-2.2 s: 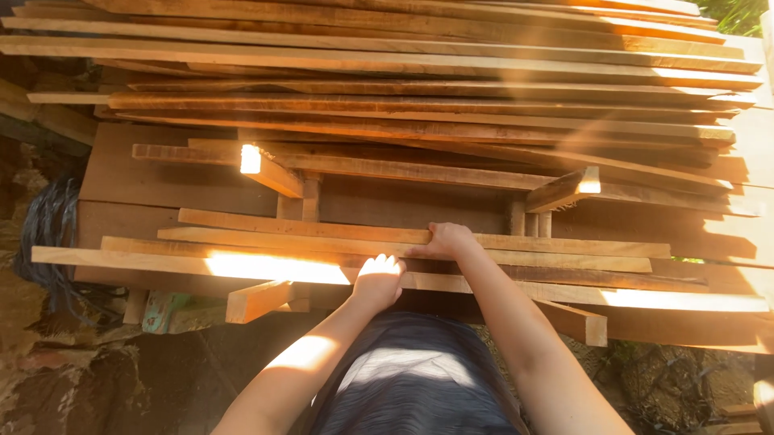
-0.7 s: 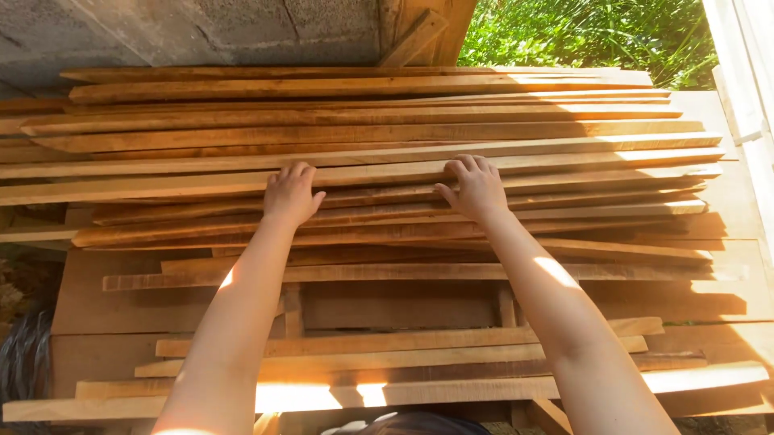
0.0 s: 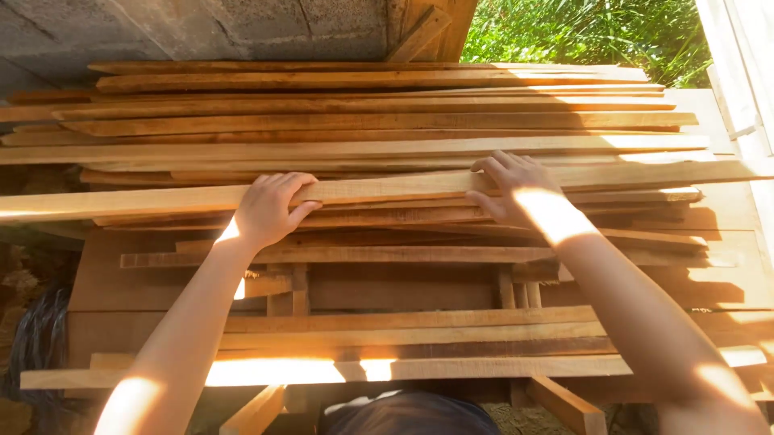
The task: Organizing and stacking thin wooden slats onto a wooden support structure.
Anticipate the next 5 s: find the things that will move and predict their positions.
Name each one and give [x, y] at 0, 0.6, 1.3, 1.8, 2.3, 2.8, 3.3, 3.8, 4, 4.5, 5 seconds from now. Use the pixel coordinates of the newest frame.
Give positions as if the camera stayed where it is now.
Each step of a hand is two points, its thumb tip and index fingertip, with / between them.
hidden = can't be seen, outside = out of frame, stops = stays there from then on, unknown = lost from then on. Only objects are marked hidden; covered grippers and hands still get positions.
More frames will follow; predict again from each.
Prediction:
long pale wooden slat: [387, 188] [396, 345] [395, 352] [399, 351] [394, 347] [393, 350] [399, 348] [397, 346] [396, 350] [394, 347] [390, 353]
left hand: [315, 204]/[315, 182] [357, 365]/[357, 338] [364, 371]/[357, 345] [370, 372]/[362, 346] [367, 369]/[360, 338] [367, 371]/[359, 341] [368, 371]/[365, 327] [367, 372]/[365, 327] [366, 372]/[365, 326] [385, 380]/[373, 336] [386, 399]/[380, 340]
right hand: [471, 199]/[478, 168] [468, 364]/[470, 335] [444, 362]/[448, 345] [449, 365]/[455, 347] [435, 358]/[440, 340] [432, 363]/[438, 343] [435, 362]/[443, 343] [424, 359]/[429, 337] [425, 362]/[430, 342] [422, 352]/[428, 339] [407, 323]/[418, 311]

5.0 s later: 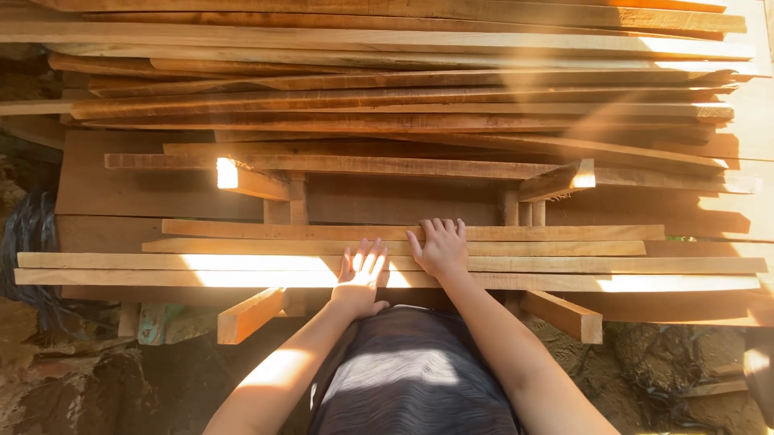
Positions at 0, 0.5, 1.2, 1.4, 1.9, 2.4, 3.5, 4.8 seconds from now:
long pale wooden slat: [371, 40] [371, 40] [371, 40] [371, 40] [388, 34] [408, 58] [401, 245] [410, 249]
left hand: [386, 305]/[382, 250] [376, 290]/[384, 252] [381, 283]/[386, 255] [405, 263]/[391, 249] [345, 45]/[339, 25] [347, 73]/[338, 62] [388, 258]/[386, 237] [391, 271]/[383, 239]
right hand: [410, 236]/[422, 225] [404, 242]/[424, 226] [398, 241]/[427, 230] [408, 222]/[414, 207] [461, 55]/[480, 15] [482, 68]/[498, 37] [426, 259]/[441, 240] [425, 258]/[430, 240]

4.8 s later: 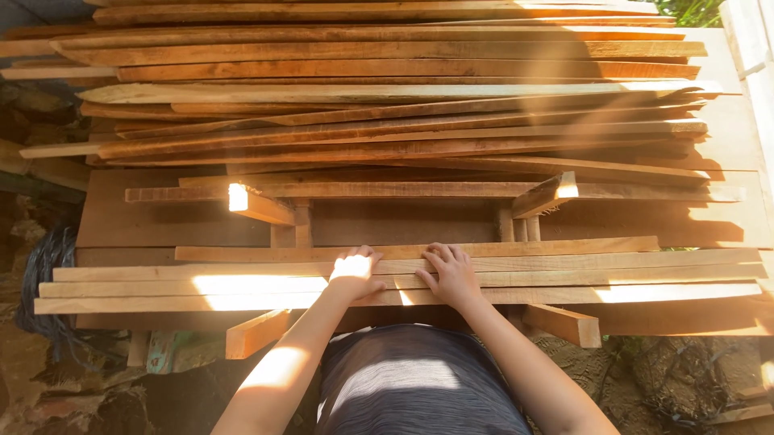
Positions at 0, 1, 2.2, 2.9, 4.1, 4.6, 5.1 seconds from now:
pale slat with pointed end: [397, 92] [397, 92] [397, 92] [397, 92] [397, 92] [396, 85] [405, 129]
left hand: [386, 288]/[378, 258] [382, 285]/[376, 257] [385, 296]/[379, 247] [389, 296]/[381, 248] [384, 135]/[369, 114] [364, 94]/[346, 85] [359, 139]/[343, 134]
right hand: [418, 274]/[423, 256] [413, 274]/[414, 256] [407, 268]/[413, 251] [405, 262]/[409, 253] [416, 109]/[426, 90] [434, 86]/[455, 77] [431, 142]/[450, 118]

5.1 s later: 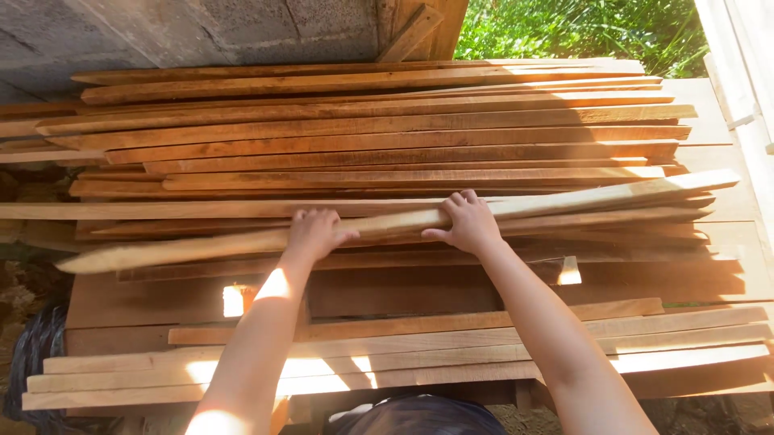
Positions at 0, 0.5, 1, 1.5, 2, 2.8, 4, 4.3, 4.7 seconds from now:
pale slat with pointed end: [399, 222] [399, 248] [407, 414] [396, 408] [400, 423] [399, 412] [395, 420] [396, 433] [401, 429]
left hand: [352, 234]/[336, 227] [353, 267]/[324, 241] [369, 432]/[345, 407] [356, 423]/[341, 396] [358, 433]/[344, 410] [356, 421]/[350, 392] outside/[359, 423] outside/[358, 427] outside/[363, 423]
right hand: [425, 236]/[443, 210] [457, 264]/[479, 235] [449, 422]/[458, 397] [437, 419]/[443, 395] [445, 426]/[449, 408] [436, 421]/[437, 397] [413, 415]/[417, 390] [413, 425]/[412, 392] [405, 421]/[406, 396]

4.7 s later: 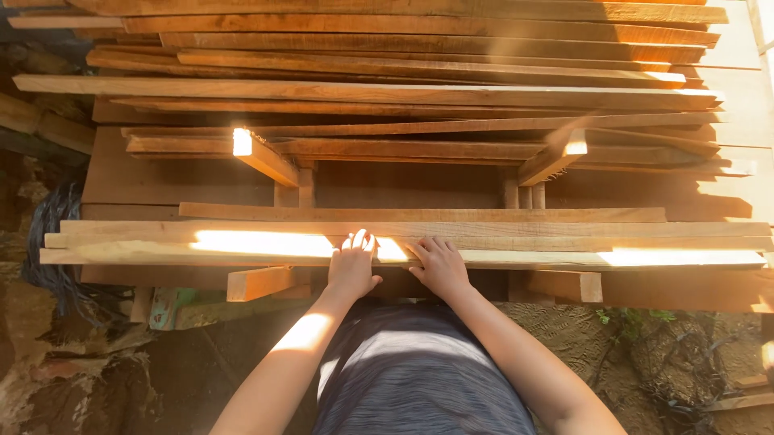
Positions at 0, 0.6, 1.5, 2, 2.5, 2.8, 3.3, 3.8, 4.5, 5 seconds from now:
long tan wooden slat: [366, 93] [366, 93] [366, 93] [366, 93] [366, 93] [365, 96] [392, 82] [396, 137] [411, 213] [419, 216]
left hand: [386, 277]/[370, 252] [380, 279]/[369, 238] [398, 272]/[393, 252] [405, 269]/[389, 254] [369, 85]/[350, 69] [340, 107]/[334, 88] [357, 85]/[354, 71] [390, 121]/[356, 140] [396, 218]/[379, 206] [384, 230]/[371, 213]
right hand: [409, 271]/[411, 249] [410, 269]/[412, 253] [411, 243]/[427, 213] [410, 222]/[426, 208] [423, 109]/[435, 73] [439, 108]/[444, 88] [438, 106]/[450, 81] [409, 137]/[446, 147] [412, 227]/[428, 205] [412, 227]/[427, 208]

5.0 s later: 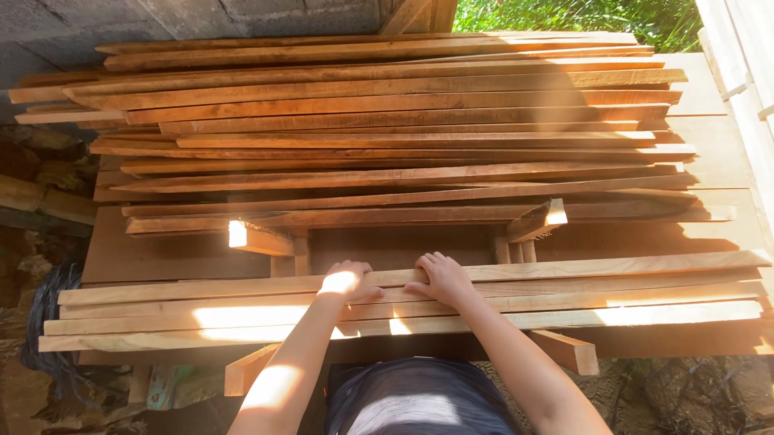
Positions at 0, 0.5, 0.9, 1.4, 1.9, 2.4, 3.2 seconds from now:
right hand: [408, 289]/[421, 269] [404, 278]/[412, 263] [403, 279]/[410, 262] [404, 273]/[411, 261] [406, 281]/[413, 267] [400, 283]/[403, 263] [399, 276]/[406, 265]

